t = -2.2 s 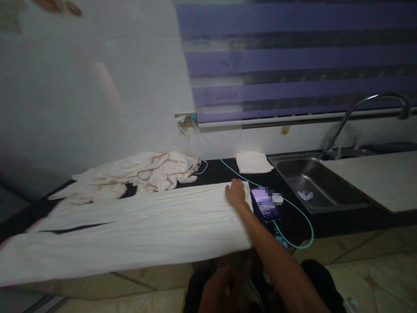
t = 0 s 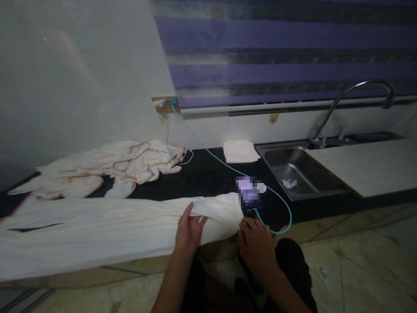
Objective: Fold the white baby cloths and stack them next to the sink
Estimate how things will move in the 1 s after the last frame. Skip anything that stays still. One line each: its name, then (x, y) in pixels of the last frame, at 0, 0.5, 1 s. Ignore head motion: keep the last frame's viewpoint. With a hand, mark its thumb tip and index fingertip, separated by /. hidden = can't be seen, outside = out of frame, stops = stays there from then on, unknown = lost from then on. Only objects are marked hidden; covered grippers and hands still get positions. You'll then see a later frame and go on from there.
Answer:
left hand: (194, 206)/(196, 203) (170, 227)/(170, 213) (175, 230)/(177, 217)
right hand: (242, 230)/(238, 230) (240, 225)/(238, 228) (212, 193)/(210, 187)

